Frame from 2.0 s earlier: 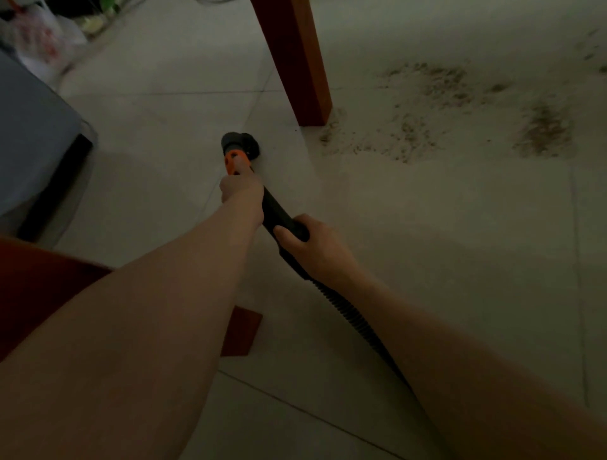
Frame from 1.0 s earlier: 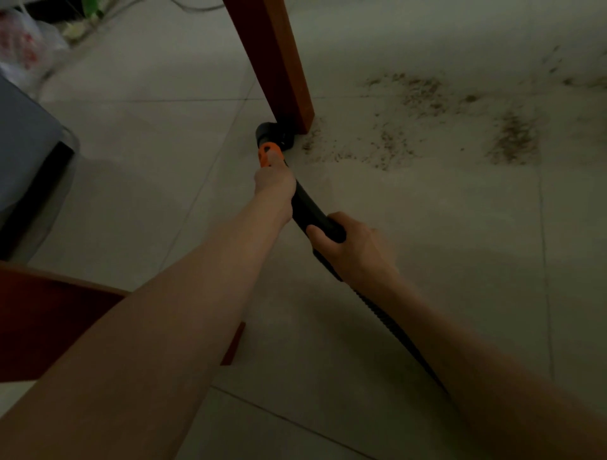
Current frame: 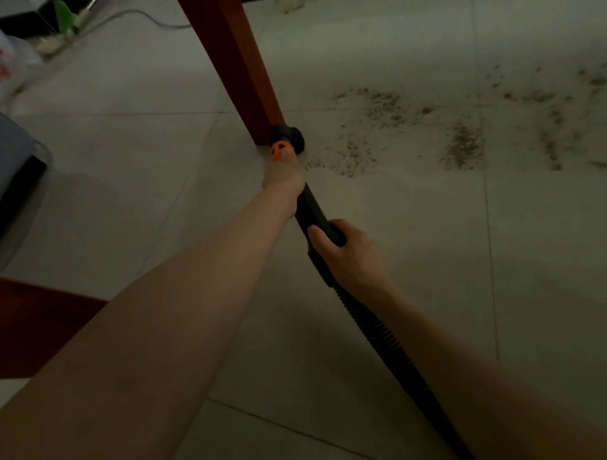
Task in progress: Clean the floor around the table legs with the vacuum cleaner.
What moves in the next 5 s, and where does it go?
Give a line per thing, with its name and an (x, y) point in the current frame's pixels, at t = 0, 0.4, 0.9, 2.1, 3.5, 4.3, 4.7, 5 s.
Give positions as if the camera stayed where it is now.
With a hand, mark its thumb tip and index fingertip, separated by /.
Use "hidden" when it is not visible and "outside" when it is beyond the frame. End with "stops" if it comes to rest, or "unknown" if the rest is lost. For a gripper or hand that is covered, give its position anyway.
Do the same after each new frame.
black and orange vacuum hose with brush nozzle: (310, 213) (268, 233) (255, 254) (325, 219) (405, 239) (402, 220) (381, 236) (347, 214)
left hand: (285, 146)/(286, 168) (235, 179)/(241, 199) (231, 188)/(238, 212) (315, 154)/(318, 182) (390, 165)/(382, 194) (389, 147)/(376, 174) (361, 163)/(356, 190) (323, 151)/(326, 177)
right hand: (311, 224)/(313, 235) (272, 248)/(280, 253) (249, 271)/(263, 281) (325, 238)/(332, 256) (415, 257)/(423, 285) (406, 234)/(411, 258) (385, 252)/(390, 274) (352, 227)/(358, 246)

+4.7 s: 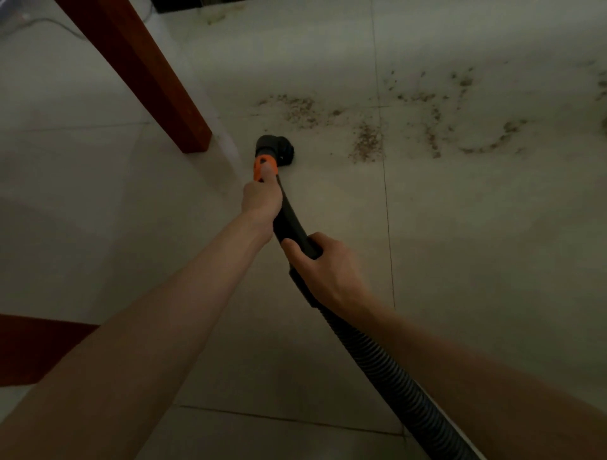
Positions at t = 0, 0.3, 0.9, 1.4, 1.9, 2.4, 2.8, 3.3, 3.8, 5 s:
black and orange vacuum hose with brush nozzle: (288, 226) (260, 209) (280, 194) (330, 195) (325, 206) (344, 215) (350, 217) (366, 227) (410, 217) (472, 305)
left hand: (266, 163)/(271, 188) (234, 155)/(244, 178) (265, 136)/(272, 162) (320, 133)/(316, 159) (309, 147)/(300, 168) (334, 150)/(330, 176) (338, 153)/(333, 178) (350, 166)/(340, 189) (400, 159)/(394, 184) (483, 232)/(448, 257)
right hand: (283, 237)/(292, 257) (256, 220)/(267, 236) (274, 202)/(284, 223) (328, 201)/(332, 223) (327, 218)/(335, 241) (345, 227)/(352, 251) (352, 230)/(357, 257) (380, 243)/(390, 271) (427, 232)/(432, 256) (488, 323)/(472, 361)

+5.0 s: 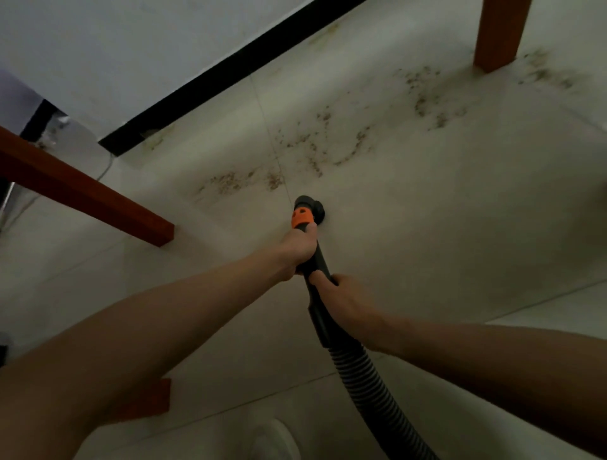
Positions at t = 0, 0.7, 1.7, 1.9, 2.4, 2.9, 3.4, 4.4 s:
black and orange vacuum hose with brush nozzle: (316, 265) (265, 245) (264, 219) (264, 212) (284, 218) (307, 216) (267, 227) (343, 202)
left hand: (310, 221)/(311, 242) (250, 212)/(257, 229) (248, 189)/(256, 205) (248, 184)/(255, 200) (270, 185)/(276, 201) (293, 180)/(298, 197) (249, 196)/(253, 212) (329, 167)/(333, 187)
right hand: (310, 271)/(312, 294) (255, 249)/(269, 262) (255, 221)/(266, 231) (255, 214)/(267, 225) (277, 221)/(287, 233) (300, 219)/(309, 233) (259, 228)/(270, 241) (338, 205)/(346, 222)

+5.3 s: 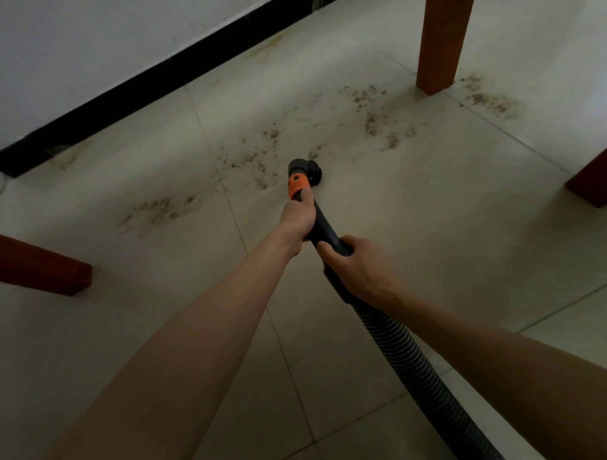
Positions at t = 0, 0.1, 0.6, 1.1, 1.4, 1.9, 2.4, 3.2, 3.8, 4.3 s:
black and orange vacuum hose with brush nozzle: (322, 231) (314, 242) (243, 264) (251, 245) (264, 237) (302, 216) (336, 192) (300, 225) (306, 253) (369, 229)
left hand: (306, 186)/(310, 208) (295, 196)/(301, 218) (225, 227)/(233, 243) (236, 206)/(243, 226) (251, 198)/(256, 217) (290, 175)/(294, 195) (326, 151)/(325, 173) (293, 187)/(295, 204) (291, 216)/(300, 236) (354, 189)/(362, 212)
right hand: (318, 241)/(328, 259) (308, 252)/(319, 268) (241, 275)/(255, 283) (245, 254)/(260, 264) (257, 245)/(272, 258) (297, 222)/(307, 238) (333, 198)/(340, 216) (296, 232)/(309, 250) (298, 261)/(319, 277) (359, 238)/(385, 253)

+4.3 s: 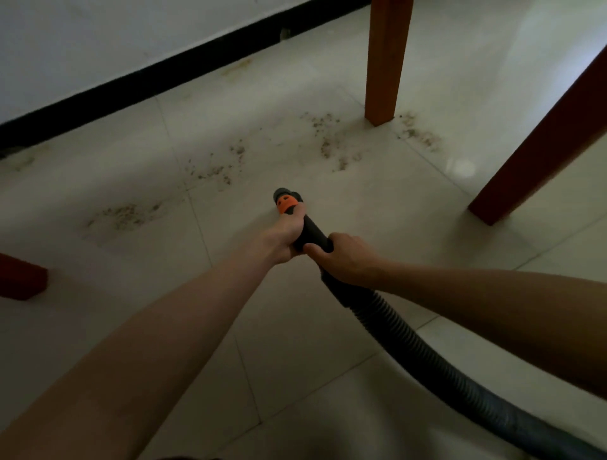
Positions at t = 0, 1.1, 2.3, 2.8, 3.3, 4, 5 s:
black and orange vacuum hose with brush nozzle: (314, 236) (345, 226) (328, 206) (336, 186) (361, 192) (383, 186) (381, 199)
left hand: (303, 204)/(310, 223) (325, 197)/(328, 213) (305, 174)/(303, 194) (313, 154)/(309, 175) (338, 160)/(330, 181) (365, 152)/(361, 172) (358, 164)/(355, 186)
right hand: (304, 243)/(325, 256) (350, 230)/(361, 236) (325, 208)/(336, 218) (330, 187)/(342, 197) (357, 193)/(372, 203) (381, 188)/(392, 200) (378, 202)/(392, 211)

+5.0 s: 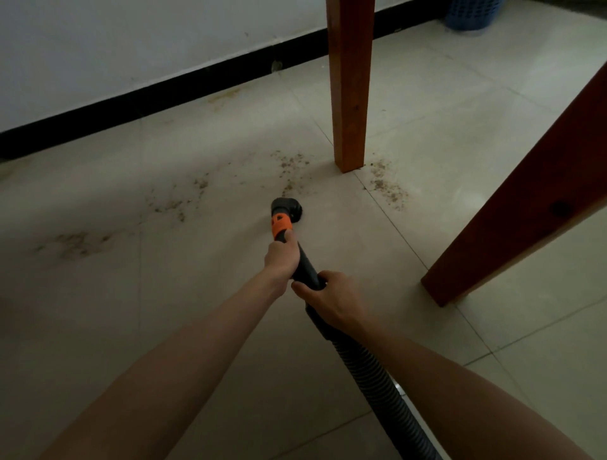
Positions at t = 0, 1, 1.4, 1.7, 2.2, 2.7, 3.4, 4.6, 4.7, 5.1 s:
black and orange vacuum hose with brush nozzle: (306, 273) (293, 231) (298, 236) (313, 233) (313, 237) (353, 233) (377, 230) (365, 242) (369, 246) (392, 250)
left hand: (288, 229)/(290, 249) (284, 193)/(282, 210) (288, 197)/(287, 213) (306, 194)/(305, 210) (304, 195)/(302, 213) (349, 189)/(342, 207) (379, 184)/(369, 201) (365, 199)/(353, 215) (369, 203)/(356, 218) (396, 206)/(383, 220)
right hand: (294, 281)/(310, 292) (281, 234)/(292, 248) (286, 240)/(298, 251) (301, 236)/(312, 249) (301, 239)/(311, 254) (340, 232)/(349, 250) (366, 227)/(372, 247) (355, 245)/(363, 264) (358, 249)/(364, 267) (382, 251)/(384, 266)

